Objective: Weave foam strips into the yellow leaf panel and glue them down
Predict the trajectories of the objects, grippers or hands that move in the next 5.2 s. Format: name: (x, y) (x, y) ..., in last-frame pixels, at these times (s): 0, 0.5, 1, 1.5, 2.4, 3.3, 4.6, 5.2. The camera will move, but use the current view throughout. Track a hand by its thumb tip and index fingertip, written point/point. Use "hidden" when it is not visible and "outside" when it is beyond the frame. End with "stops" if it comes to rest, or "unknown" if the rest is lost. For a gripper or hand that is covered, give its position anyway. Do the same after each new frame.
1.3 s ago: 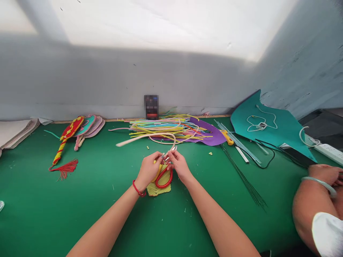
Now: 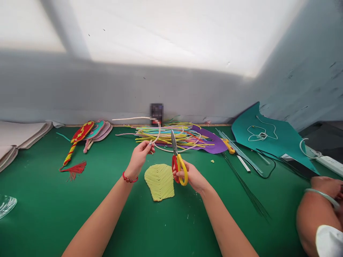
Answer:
scissors with red and yellow handles: (177, 161) (181, 166) (179, 172) (178, 171) (178, 171) (186, 163) (192, 161) (191, 164)
long pale pink foam strip: (152, 119) (151, 121) (159, 124) (167, 131) (165, 132) (156, 134) (170, 142) (172, 143)
left hand: (153, 144)/(155, 147) (153, 144)/(154, 148) (160, 149)/(160, 153) (163, 155)/(164, 160) (164, 156)/(164, 160) (167, 158)/(169, 161) (173, 165)/(177, 173) (171, 166)/(172, 175)
right hand: (175, 174)/(174, 164) (181, 164)/(175, 166) (175, 173)/(171, 173) (174, 172)/(172, 175) (173, 171)/(172, 176) (176, 164)/(179, 161) (178, 161)/(185, 159) (175, 165)/(182, 162)

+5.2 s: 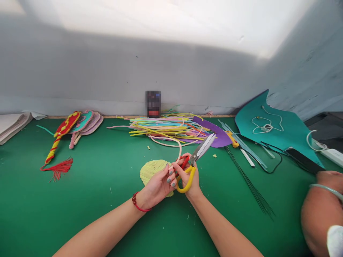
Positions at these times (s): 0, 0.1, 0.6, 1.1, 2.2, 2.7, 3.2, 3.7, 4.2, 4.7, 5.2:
scissors with red and yellow handles: (192, 162) (193, 163) (194, 162) (194, 157) (181, 173) (179, 175) (186, 160) stops
long pale pink foam strip: (170, 140) (171, 141) (175, 138) (170, 124) (180, 131) (171, 127) (173, 134) stops
small pale pink foam snippet: hidden hidden hidden hidden hidden hidden (164, 157) (170, 164) (171, 166) (168, 164) (170, 165)
left hand: (170, 164)/(171, 174) (170, 165)/(170, 175) (174, 166)/(174, 174) (163, 158)/(165, 165) (165, 158)/(165, 166) (162, 157)/(162, 165) (164, 155)/(167, 161) (170, 162)/(172, 169) (171, 166)/(172, 173) (167, 162)/(170, 169) (170, 165)/(170, 168)
right hand: (174, 163)/(181, 159) (174, 163)/(181, 159) (176, 161)/(185, 157) (191, 153)/(182, 153) (177, 177)/(175, 181) (170, 179)/(176, 183) (185, 166)/(185, 158) (176, 163)/(176, 163) (172, 164)/(172, 164) stops

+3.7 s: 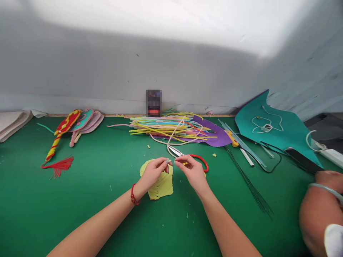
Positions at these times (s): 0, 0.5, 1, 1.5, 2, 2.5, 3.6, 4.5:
small pale pink foam snippet: (170, 162) (171, 164) (168, 162) (170, 163) (172, 163) (166, 170) (163, 170) (161, 171)
left hand: (170, 160)/(172, 167) (171, 164)/(172, 171) (167, 160)/(170, 167) (170, 164)/(170, 167) (155, 165)/(152, 163) (157, 172)/(159, 167) (159, 194)/(160, 174) (161, 195)/(163, 174)
right hand: (176, 161)/(176, 161) (172, 163)/(172, 163) (172, 162)/(173, 164) (169, 163)/(171, 165) (173, 161)/(174, 162) (167, 168)/(168, 169) (163, 170)/(163, 172) (163, 171)/(163, 172)

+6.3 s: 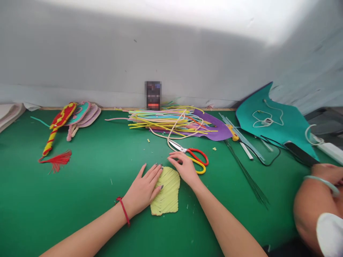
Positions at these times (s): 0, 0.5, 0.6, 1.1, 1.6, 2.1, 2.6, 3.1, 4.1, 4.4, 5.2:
yellow hot glue gun: (233, 133) (232, 132) (232, 132) (244, 113) (232, 117) (185, 148) (188, 150) (186, 151) (183, 148) (186, 148) (185, 151)
left hand: (162, 187)/(165, 170) (161, 187)/(164, 170) (162, 187)/(165, 170) (162, 186)/(164, 170) (162, 186)/(164, 170) (154, 176)/(153, 166) (148, 167)/(147, 168) (152, 156)/(156, 156) (144, 151)/(146, 154) (145, 151)/(146, 154) (151, 159)/(153, 160)
right hand: (170, 159)/(168, 159) (232, 135)/(233, 135) (231, 136)/(232, 136) (243, 123)/(251, 120) (228, 127)/(231, 124) (181, 161)/(186, 155) (183, 160)/(188, 157) (181, 161)/(187, 158) (185, 153)/(189, 149) (188, 153)/(192, 148) (181, 162)/(189, 157)

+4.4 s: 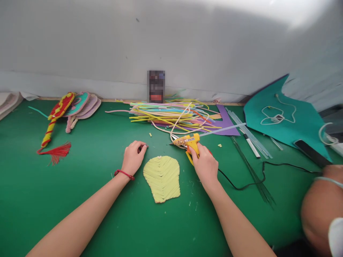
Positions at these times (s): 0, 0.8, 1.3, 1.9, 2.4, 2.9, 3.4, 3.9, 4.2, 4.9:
small pale pink foam snippet: hidden (155, 153) (158, 157) (156, 149) (156, 149) (161, 179) stops
yellow hot glue gun: (190, 143) (189, 147) (185, 151) stops
left hand: (146, 145)/(147, 148) (153, 153)/(154, 154) (157, 156)/(157, 158) (154, 147)/(153, 149) (154, 147)/(153, 149) (158, 175)/(159, 179) stops
right hand: (192, 148)/(196, 143) (184, 158)/(193, 153) (182, 162)/(189, 153) (180, 162)/(185, 153) (183, 162)/(185, 152) (184, 162)/(186, 153) stops

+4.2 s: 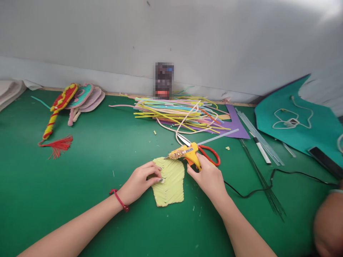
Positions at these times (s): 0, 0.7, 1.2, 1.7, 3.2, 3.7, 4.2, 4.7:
small pale pink foam snippet: (162, 181) (162, 181) (162, 181) (163, 181) (162, 181) (162, 181) (158, 159) (164, 156)
yellow hot glue gun: (188, 153) (188, 152) (187, 152) (187, 153) (189, 153) (209, 142) stops
left hand: (161, 178)/(160, 182) (161, 178)/(161, 182) (161, 178)/(161, 182) (161, 177)/(160, 181) (161, 177)/(160, 182) (160, 178)/(159, 182) (157, 158)/(156, 160) (162, 154)/(161, 156)
right hand: (191, 164)/(193, 156) (191, 164)/(192, 155) (191, 164)/(192, 154) (191, 165)/(193, 155) (193, 164)/(194, 155) (206, 151)/(215, 146) (216, 149)/(218, 148) (184, 165)/(184, 168)

